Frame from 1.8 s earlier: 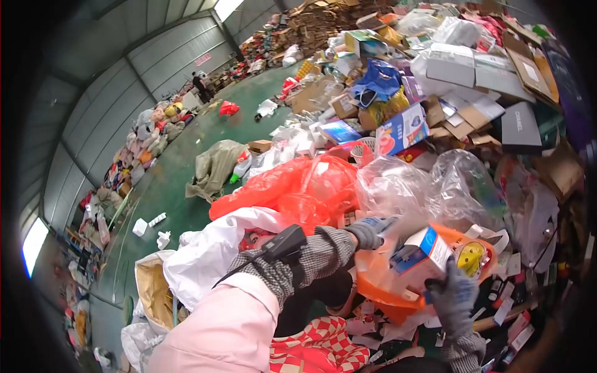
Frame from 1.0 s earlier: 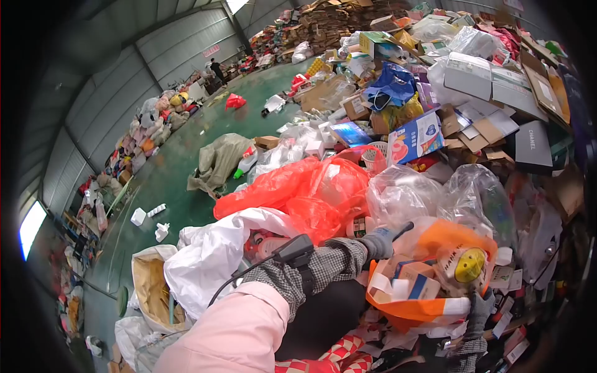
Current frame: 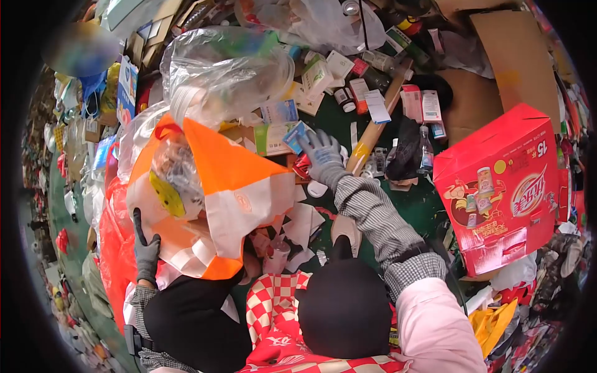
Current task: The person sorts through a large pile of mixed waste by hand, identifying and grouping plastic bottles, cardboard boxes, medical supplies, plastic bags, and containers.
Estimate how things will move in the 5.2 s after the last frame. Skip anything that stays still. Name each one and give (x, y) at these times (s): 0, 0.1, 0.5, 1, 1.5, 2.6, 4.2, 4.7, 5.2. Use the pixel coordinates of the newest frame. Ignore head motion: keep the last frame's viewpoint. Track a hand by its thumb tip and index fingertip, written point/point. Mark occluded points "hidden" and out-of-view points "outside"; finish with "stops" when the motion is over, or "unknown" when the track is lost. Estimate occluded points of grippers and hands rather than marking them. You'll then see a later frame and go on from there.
orange and white tote bag: (210, 196) (208, 188) (207, 188) (212, 184) (212, 166) stops
red drink can: (303, 166) (303, 166) (327, 159) (427, 224) (460, 364) hidden outside hidden hidden
left hand: (154, 236)/(135, 209) (155, 234)/(137, 205) (156, 234)/(139, 202) (157, 226)/(144, 199) (205, 223)/(197, 193) (156, 236)/(146, 212) unknown
right hand: (310, 162)/(307, 134) (313, 168)/(303, 142) (336, 168)/(345, 144) (404, 216)/(406, 211) (431, 321)/(436, 316) (464, 355)/(475, 353) unknown

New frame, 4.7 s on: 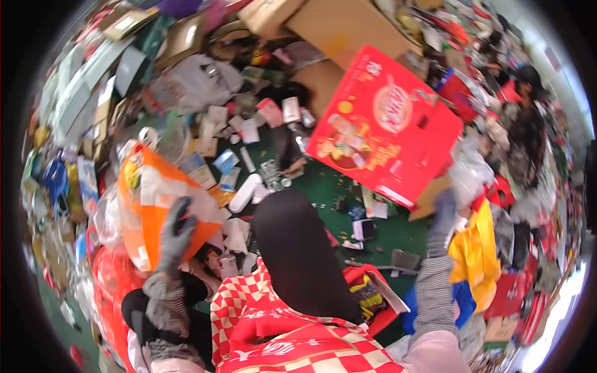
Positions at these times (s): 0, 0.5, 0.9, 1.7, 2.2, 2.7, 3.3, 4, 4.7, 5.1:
small blue medicine box: (226, 161) (226, 161) (229, 159) (206, 127) (228, 180) (122, 202) (165, 216) (165, 208) (169, 212) (159, 229)
white medicine box with lime green end: hidden (205, 128) (205, 128) (208, 148) (211, 162) (96, 169) (140, 202) (142, 203) (150, 208) (135, 239)
green and white vitamin box: hidden (212, 111) (212, 111) (212, 111) (212, 111) (212, 111) (153, 132) (141, 183) (147, 192) (144, 238)
orange and white medicine box: hidden (232, 123) (240, 130) (223, 129) (242, 160) hidden hidden (229, 161) stops
left hand: (193, 221)/(187, 201) (226, 192)/(219, 180) (226, 161)/(214, 145) (200, 125)/(204, 127) (219, 169)/(219, 170) (127, 194)/(113, 178) (155, 219)/(146, 201) (142, 218)/(141, 216) (151, 242)/(152, 239) (137, 259)/(133, 259)
right hand: (444, 200)/(448, 192) (248, 129)/(258, 120) (245, 141)/(254, 127) (222, 126)/(229, 116) (245, 164)/(249, 148) (238, 155)/(233, 133) (158, 139)/(159, 137) (155, 189)/(151, 173) (165, 201)/(159, 183) (153, 174)/(158, 168)

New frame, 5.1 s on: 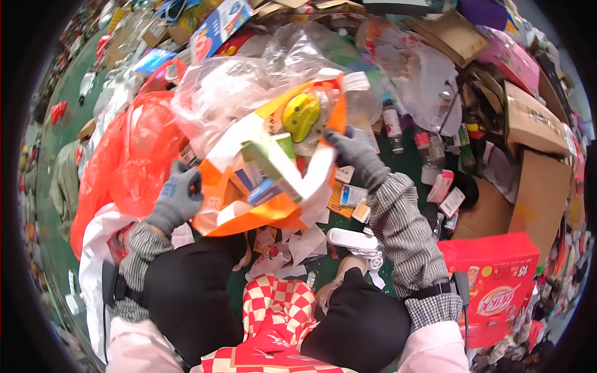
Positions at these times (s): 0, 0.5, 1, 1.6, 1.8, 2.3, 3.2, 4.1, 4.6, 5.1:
orange and white tote bag: (271, 159) (243, 169) (247, 170) (246, 169) (257, 152) (248, 171) (258, 177) (255, 179) (267, 174) (271, 169)
bunch of flat blue and yellow medicine boxes: (361, 142) (361, 142) (347, 142) (404, 124) (219, 136) hidden hidden hidden hidden hidden
white medicine box with green leaf design: (337, 168) (337, 168) (337, 168) (337, 168) (337, 168) (326, 180) (356, 118) (234, 175) stops
pink and white plastic bottle: (271, 260) (271, 260) (271, 260) (271, 260) (271, 260) (271, 260) (271, 260) (271, 260) (320, 247) (334, 244)
crumpled white paper: (308, 245) (308, 245) (308, 245) (308, 245) (308, 245) (308, 245) (308, 245) (349, 212) (363, 223) (365, 234)
left hand: (199, 190)/(194, 183) (170, 164)/(165, 158) (179, 170)/(176, 165) (161, 162)/(176, 130) (153, 163)/(160, 135) (144, 179)/(145, 157) (171, 176)/(182, 155) (160, 180)/(161, 164) (161, 177)/(163, 159) (177, 169)/(174, 150)
right hand: (328, 132)/(336, 128) (280, 191)/(285, 184) (352, 137)/(379, 130) (405, 150)/(395, 136) (237, 167)/(263, 104) (330, 187)/(347, 162) (384, 131)/(388, 104) (322, 243)/(313, 232) (342, 253)/(337, 231) (412, 214)/(409, 207)

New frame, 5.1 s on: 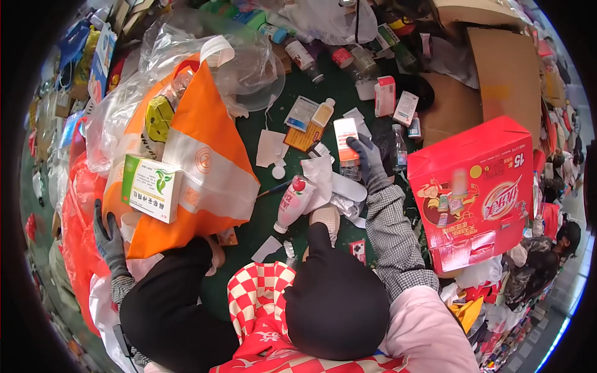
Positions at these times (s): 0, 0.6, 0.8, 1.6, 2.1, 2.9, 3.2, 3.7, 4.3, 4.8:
orange and white medicine box: (347, 142) (211, 253) (143, 335) (120, 308) (110, 292) (98, 285) (95, 272) (152, 302) (118, 258) (151, 267)
left hand: (109, 215)/(98, 201) (134, 294)/(62, 244) (176, 339)/(84, 256) (168, 334)/(107, 244) (133, 333)/(87, 248) (94, 295)/(77, 240) (93, 284)/(70, 231) (129, 325)/(107, 285) (77, 227)/(81, 205) (126, 286)/(120, 283)
right hand: (352, 139)/(348, 132) (208, 280)/(199, 191) outside/(75, 312) (142, 356)/(104, 319) (87, 277)/(62, 220) (58, 281)/(57, 229) (69, 276)/(66, 234) (171, 339)/(147, 238) (137, 302)/(116, 237) (170, 311)/(155, 228)

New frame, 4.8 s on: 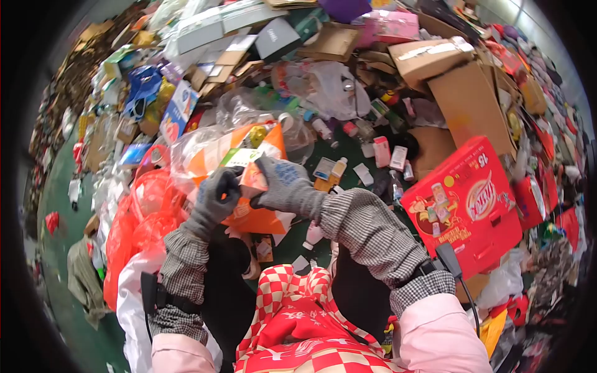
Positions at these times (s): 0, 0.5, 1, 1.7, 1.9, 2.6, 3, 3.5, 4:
orange and white medicine box: (254, 179) (245, 170) (240, 175) (242, 160) (237, 165) (239, 141) (233, 142) (248, 142) (305, 190)
left hand: (234, 186)/(234, 181) (228, 170)/(223, 171) (223, 171)/(225, 169) (203, 155)/(212, 139) (222, 161)/(227, 146) (245, 170)/(248, 157) (276, 170)/(277, 158) (261, 170)/(261, 160) (313, 209)/(310, 181)
right hand: (253, 203)/(263, 163) (235, 196)/(251, 156) (229, 198)/(250, 160) (237, 189)/(241, 144) (236, 191)/(244, 132) (249, 185)/(265, 134) (426, 315)/(443, 303) (364, 351)/(373, 348) (432, 333)/(437, 323)

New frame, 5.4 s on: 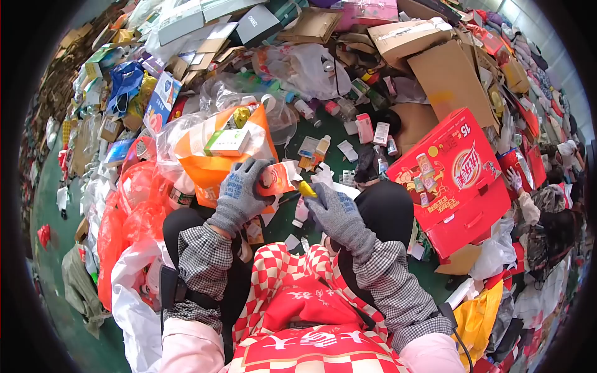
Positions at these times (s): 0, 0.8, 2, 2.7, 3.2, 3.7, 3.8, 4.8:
orange and white medicine box: (278, 178) (276, 179) (288, 167) (274, 196) (274, 205) (219, 132) (221, 130) hidden
pink and white plastic bottle: (301, 211) (301, 211) (301, 211) (301, 211) (301, 211) (301, 211) (301, 211) (292, 180)
yellow utility knife: (307, 190) (306, 155) (313, 228) hidden hidden hidden hidden hidden
left hand: (279, 197)/(275, 160) (263, 195)/(258, 159) (276, 171)/(284, 153) (277, 199)/(276, 197) (274, 204)/(269, 201) (215, 145)/(189, 126) (219, 141)/(194, 118) (248, 290)/(246, 296)
right hand: (308, 202)/(311, 189) (297, 172)/(316, 146) (311, 210)/(315, 209) (393, 300)/(398, 296) (405, 250)/(409, 241) (366, 196)/(366, 189) (357, 191)/(356, 183) (317, 201)/(315, 176)

